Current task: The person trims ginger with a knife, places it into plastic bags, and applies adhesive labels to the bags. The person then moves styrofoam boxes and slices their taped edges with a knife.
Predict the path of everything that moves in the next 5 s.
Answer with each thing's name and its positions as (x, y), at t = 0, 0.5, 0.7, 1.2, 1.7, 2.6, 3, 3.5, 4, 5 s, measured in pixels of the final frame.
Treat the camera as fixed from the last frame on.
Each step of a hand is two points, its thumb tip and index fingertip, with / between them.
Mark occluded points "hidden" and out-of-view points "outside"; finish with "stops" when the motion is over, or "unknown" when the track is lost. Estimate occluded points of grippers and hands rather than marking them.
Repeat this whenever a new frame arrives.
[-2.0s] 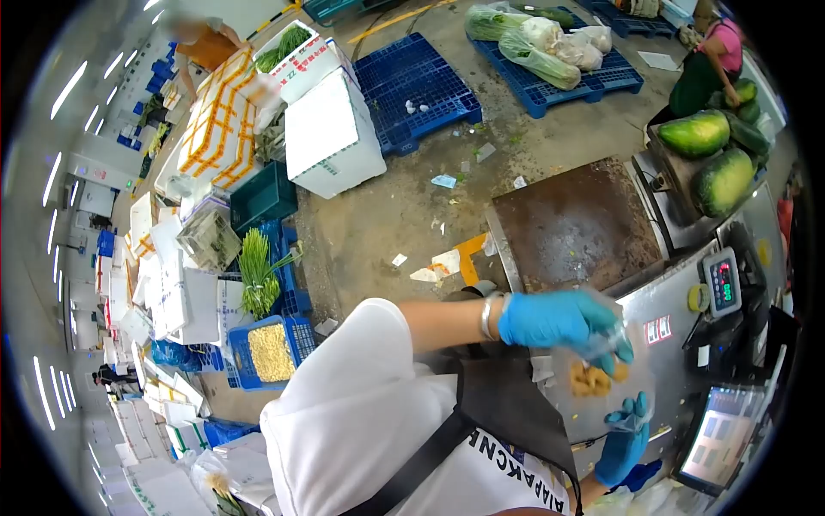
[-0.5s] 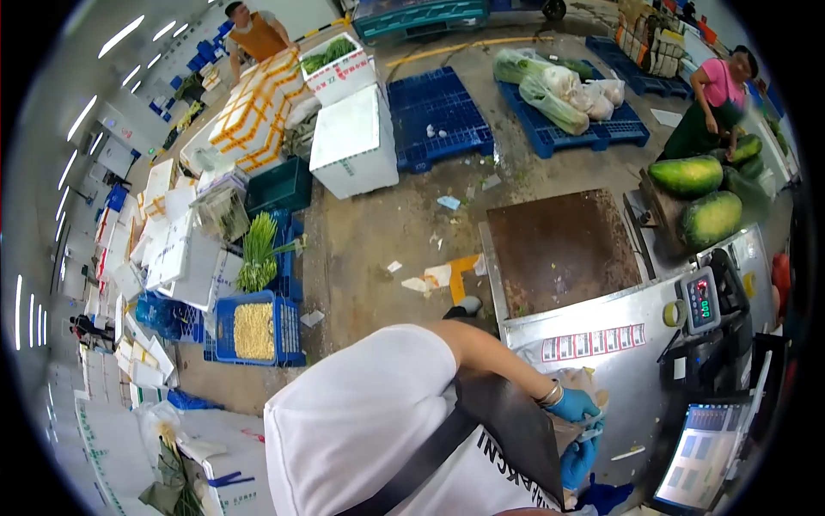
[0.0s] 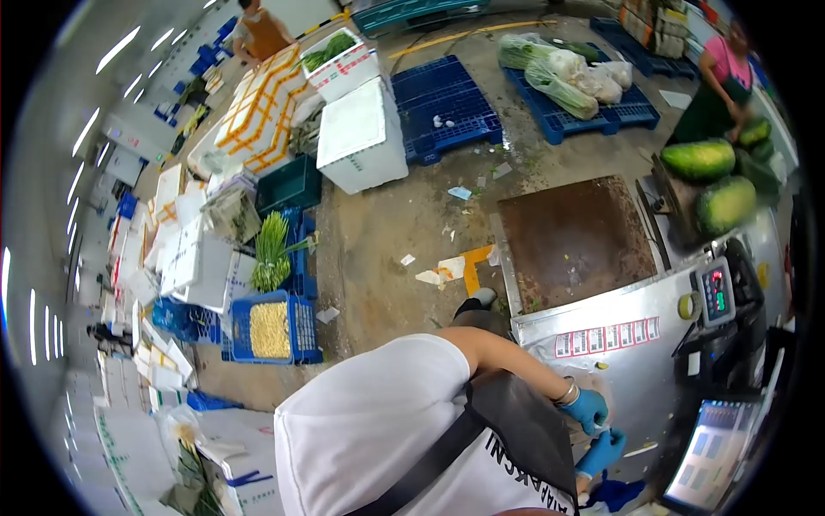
clear bag filled with ginger: (586, 402) (568, 408) (568, 405) (564, 399) (564, 399) (564, 399) (564, 399) (564, 399) (564, 399) (580, 264)
strip of red-bordered labels: (599, 339) (599, 339) (599, 339) (599, 339) (599, 339) (607, 338) (606, 341) (598, 359) (604, 336) (604, 336)
single barcode label: (638, 332) (638, 332) (638, 332) (638, 332) (638, 332) (638, 332) (638, 332) (614, 375) (585, 415) (608, 269)
left hand: (585, 438)/(587, 430) (589, 387)/(591, 389) (586, 300)/(585, 302) (560, 351)/(557, 346) (595, 333)/(595, 316) (630, 332)/(634, 329) (628, 340)/(634, 337) (628, 368)/(635, 363) (587, 372)/(585, 352) (570, 242)/(571, 255)
right hand: (604, 433)/(608, 431) (578, 437)/(575, 434) (576, 448)/(577, 438) (605, 377)/(603, 373) (624, 352)/(621, 353) (642, 332)/(643, 334) (666, 388)/(665, 386) (647, 388)/(646, 388) (584, 432)/(593, 427) (636, 365)/(642, 355)

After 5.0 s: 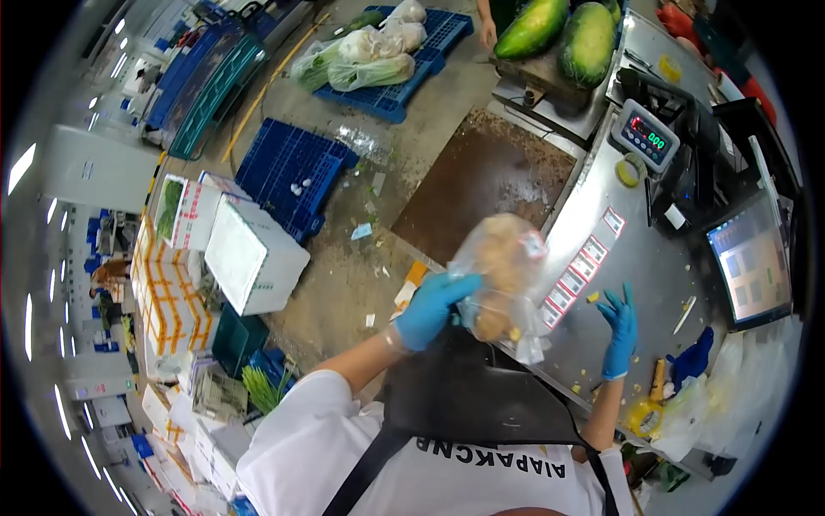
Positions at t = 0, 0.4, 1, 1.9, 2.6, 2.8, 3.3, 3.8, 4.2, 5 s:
clear bag filled with ginger: (500, 277) (349, 130) hidden hidden hidden hidden hidden hidden hidden hidden
thin translucent plastic bag: hidden hidden hidden (553, 361) (513, 414) (494, 407) (506, 430) (528, 457) (596, 402) (613, 356)
large branched ginger root: hidden hidden hidden (566, 494) (566, 494) (566, 494) (566, 494) (566, 494) (570, 487) outside
left hand: (472, 279)/(484, 284) (327, 93)/(324, 103) (433, 158)/(442, 159) (558, 395)/(577, 394) (494, 427)/(491, 416) (494, 417)/(494, 412) (516, 402)/(515, 396) (549, 472)/(577, 475) (598, 451)/(613, 425) outside
right hand: (626, 308)/(626, 286) (506, 288)/(516, 273) (443, 344)/(453, 338) (535, 378)/(536, 376) (465, 440)/(465, 440) (477, 451)/(481, 445) (519, 490)/(524, 479) (559, 513)/(559, 509) (566, 480)/(554, 491) outside

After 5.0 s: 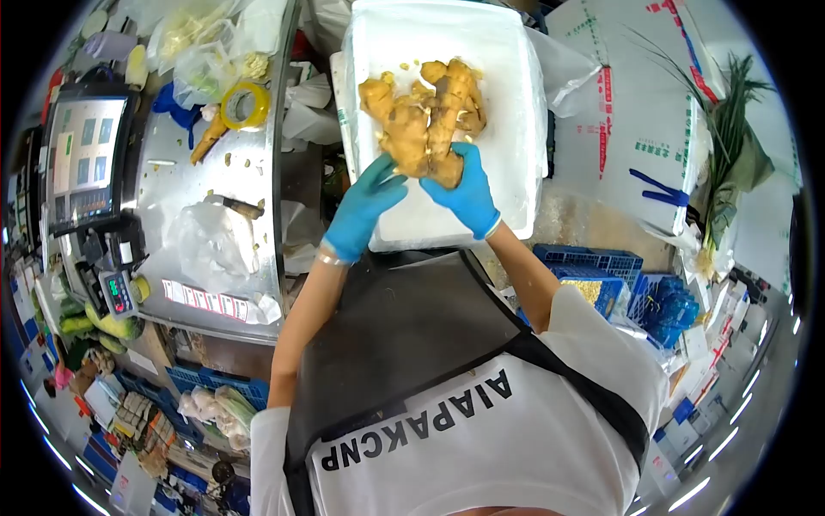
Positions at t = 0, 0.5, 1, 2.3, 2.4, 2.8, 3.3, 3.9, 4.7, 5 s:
large branched ginger root: (423, 123) (380, 168) (397, 193) (273, 345) (276, 337) (355, 269) (421, 249) (433, 259) (423, 249) (420, 254)
curved knife with wooden handle: (236, 205) (236, 205) (236, 205) (232, 199) (250, 211) (401, 207) (436, 220) (461, 203) (434, 207) (436, 206)
left hand: (397, 186)/(395, 158) (386, 179)/(374, 147) (383, 211)/(386, 179) (255, 337)/(237, 317) (257, 327)/(239, 305) (355, 246)/(342, 213) (437, 228)/(422, 199) (454, 233)/(434, 210) (440, 221)/(416, 196) (434, 231)/(415, 205)
right hand: (423, 181)/(450, 149) (458, 140)/(427, 158) (422, 191)/(411, 194) (241, 212)/(240, 206) (247, 214)/(243, 214) (399, 228)/(390, 216) (442, 221)/(435, 209) (464, 205)/(455, 198) (448, 202)/(443, 199) (441, 208)/(432, 203)

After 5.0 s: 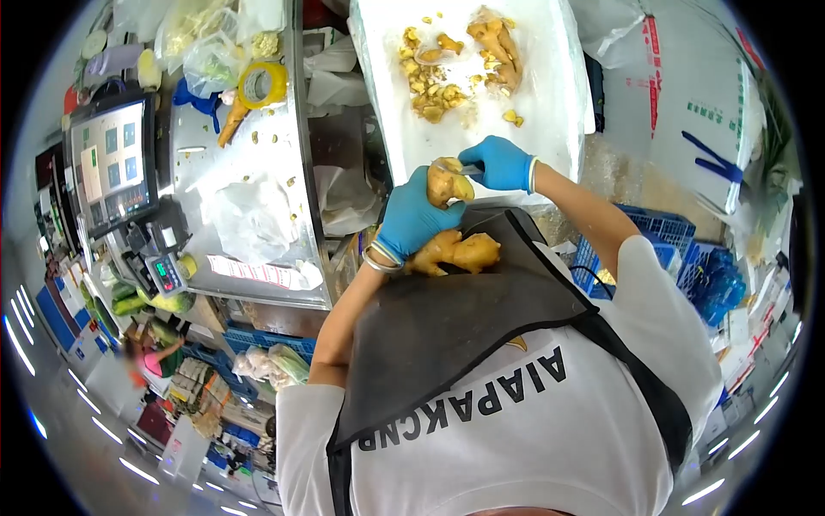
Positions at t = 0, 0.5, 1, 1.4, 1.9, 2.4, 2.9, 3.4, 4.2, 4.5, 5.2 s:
thin translucent plastic bag: (254, 218) (254, 218) (254, 218) (254, 218) (254, 218) (269, 216) (250, 232) (274, 381) (295, 332) (281, 310) hidden
large branched ginger root: (447, 224) (444, 219) (425, 207) (364, 148) (317, 204) (257, 211) (245, 235) (273, 386) (288, 323) (292, 312) hidden
curved knife with wooden handle: (467, 170) (488, 139) (481, 118) (396, 131) (260, 210) (236, 227) (222, 238) (202, 387) (222, 323) (274, 237) (492, 67)
left hand: (460, 201)/(440, 172) (459, 202)/(433, 163) (424, 182)/(399, 154) (314, 140)/(322, 136) (249, 248)/(228, 278) (296, 273)/(292, 267) (237, 300)/(244, 295) (262, 418)/(262, 413) (327, 348)/(326, 346) (290, 340)/(288, 340) (464, 165)/(465, 151)
right hand: (472, 172)/(463, 167) (498, 147)/(495, 153) (486, 128)/(484, 128) (396, 123)/(387, 134) (295, 207)/(300, 208) (242, 211)/(251, 210) (242, 220)/(226, 197) (213, 365)/(217, 360) (230, 298)/(237, 295) (280, 205)/(286, 204) (527, 62)/(518, 60)

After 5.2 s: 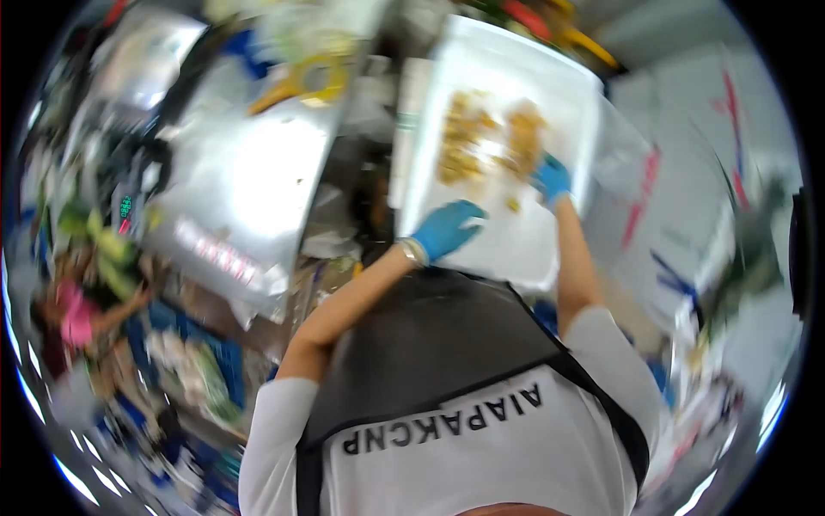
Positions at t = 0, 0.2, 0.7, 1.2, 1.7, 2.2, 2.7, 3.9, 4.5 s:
curved knife with wooden handle: (528, 154) (560, 151) (505, 116) (537, 164) (509, 142) (484, 126) (501, 173) (545, 153) (550, 183)
knobby ginger root: (522, 139) (522, 139) (522, 139) (522, 139) (522, 139) (522, 139) (522, 139) (530, 189) (519, 196)
small ginger piece: (488, 120) (488, 120) (488, 120) (463, 170) (437, 221) (447, 227) (459, 200) (467, 206) (458, 239)
left hand: (474, 229)/(478, 218) (458, 250)/(457, 243) (460, 232)/(460, 226) (483, 194)/(482, 187) (462, 193)/(460, 199) (480, 202)/(481, 203) (493, 175)/(491, 160) (503, 180)/(504, 160) (512, 204)/(504, 195)
right hand: (545, 161)/(538, 156) (545, 150)/(544, 148) (503, 125)/(513, 123) (526, 160)/(522, 146) (497, 119)/(494, 119) (481, 131)/(486, 124) (498, 178)/(501, 158) (537, 162)/(531, 172) (536, 190)/(518, 188)

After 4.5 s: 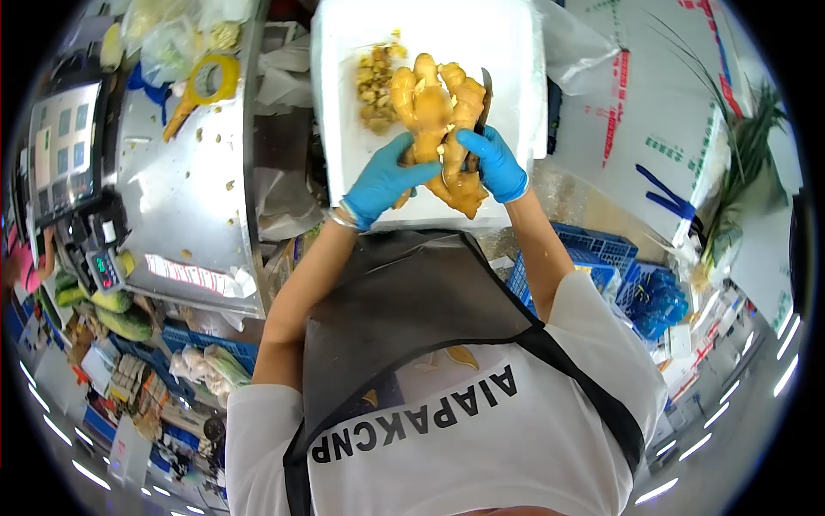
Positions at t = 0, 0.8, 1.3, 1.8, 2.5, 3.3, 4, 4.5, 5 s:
thin translucent plastic bag: hidden (227, 310) (227, 310) (227, 310) (227, 310) (227, 310) (213, 319) (212, 325) (208, 325)
large branched ginger root: hidden hidden hidden (233, 298) (233, 298) (233, 298) (233, 298) (220, 314) (210, 331)
curved knife with wooden handle: (482, 116) (364, 97) (260, 188) (202, 259) (254, 182) (182, 206) stops
knobby ginger root: (454, 135) (355, 115) (223, 126) (165, 195) stops
long ginger piece: hidden (293, 156) (207, 248) (209, 308) (208, 320) (189, 202) (220, 355) (210, 316) hidden
small ginger piece: (402, 195) (351, 192) (271, 260) (268, 312) hidden hidden hidden hidden hidden
left hand: (432, 157)/(428, 143) (299, 158)/(308, 150) (222, 253)/(224, 236) (218, 326)/(219, 302) (219, 336)/(223, 315) (171, 264)/(179, 259) (227, 337)/(227, 335) (222, 337)/(220, 329) (225, 348)/(230, 340)
right hand: (461, 132)/(443, 131) (333, 125)/(329, 121) (181, 162)/(195, 156) (193, 283)/(196, 284) (248, 214)/(242, 177) (166, 191)/(172, 195) (212, 355)/(222, 353) (217, 322)/(217, 320) (259, 322)/(259, 321)

